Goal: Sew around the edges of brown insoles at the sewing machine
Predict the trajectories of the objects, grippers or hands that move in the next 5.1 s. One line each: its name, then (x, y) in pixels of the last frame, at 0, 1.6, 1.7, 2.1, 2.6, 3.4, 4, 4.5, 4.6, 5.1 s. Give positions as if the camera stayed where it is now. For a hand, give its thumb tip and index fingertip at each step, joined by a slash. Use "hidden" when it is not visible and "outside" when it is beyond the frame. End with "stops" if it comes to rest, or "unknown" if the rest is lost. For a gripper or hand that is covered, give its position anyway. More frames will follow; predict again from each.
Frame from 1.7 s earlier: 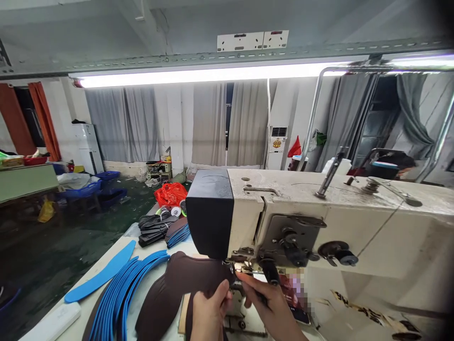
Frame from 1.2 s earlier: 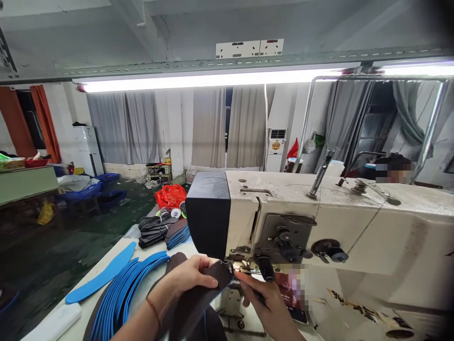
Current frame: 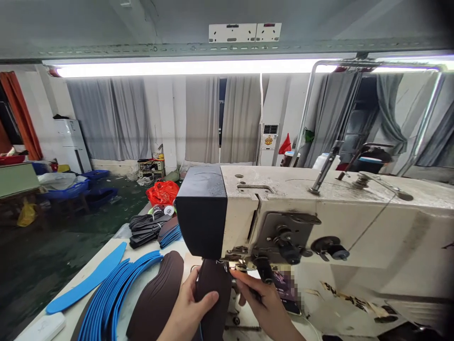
brown insole: (214, 296) (208, 260) (205, 261) (166, 284) hidden hidden hidden hidden hidden hidden
brown insole: hidden (198, 340) (198, 339) (197, 321) (217, 310) (211, 302) (212, 298) (218, 291) (219, 293) (220, 284)
left hand: (219, 287)/(212, 268) (211, 252)/(207, 242) (206, 253)/(201, 241) (179, 307)/(174, 288) (222, 312)/(217, 270) (213, 333)/(208, 282) (218, 306)/(208, 272) (225, 289)/(212, 268) (228, 293)/(217, 273) (225, 292)/(220, 266)
right hand: (240, 284)/(228, 271) outside/(196, 330) unknown

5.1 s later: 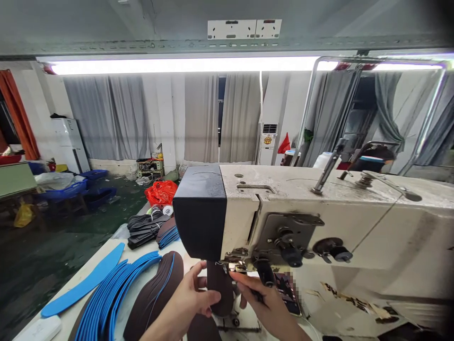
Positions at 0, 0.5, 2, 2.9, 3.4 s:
brown insole: (219, 286) (209, 271) (216, 306) (214, 287) (217, 273)
left hand: (225, 294)/(219, 267) (220, 272)/(211, 263) (222, 328)/(217, 295) (224, 291)/(215, 267) (225, 267)/(218, 261)

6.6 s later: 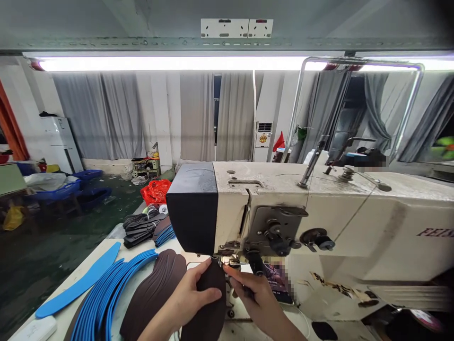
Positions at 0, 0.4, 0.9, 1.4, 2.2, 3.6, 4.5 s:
brown insole: (208, 308) (207, 309) (207, 306) (207, 306) (206, 289) (210, 266) (186, 301)
left hand: (219, 292)/(217, 260) (220, 293)/(221, 261) (219, 294)/(219, 261) (219, 297)/(218, 263) (213, 297)/(212, 268) (216, 263)/(209, 256) (213, 277)/(212, 277)

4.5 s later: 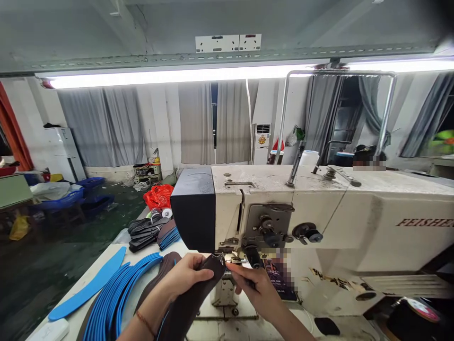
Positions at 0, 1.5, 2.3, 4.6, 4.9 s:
brown insole: (192, 296) hidden (214, 266) hidden hidden
stack of brown insoles with blue backing: (162, 272) (162, 272) (162, 272) (162, 312) outside
small dark metal thread snips: (250, 283) (249, 283) (250, 283) hidden (218, 326)

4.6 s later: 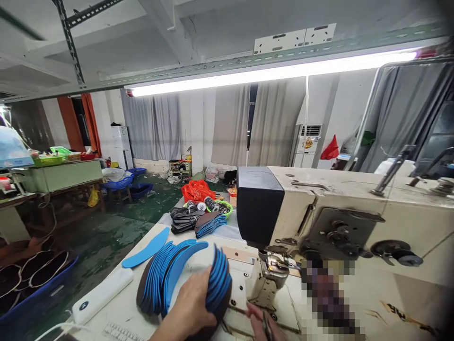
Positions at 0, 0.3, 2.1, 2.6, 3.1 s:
stack of brown insoles with blue backing: (217, 286) (225, 336) outside outside (279, 336)
left hand: (212, 324)/(210, 270) outside/(225, 327) outside/(242, 308) outside/(265, 333) (238, 335)/(246, 293)

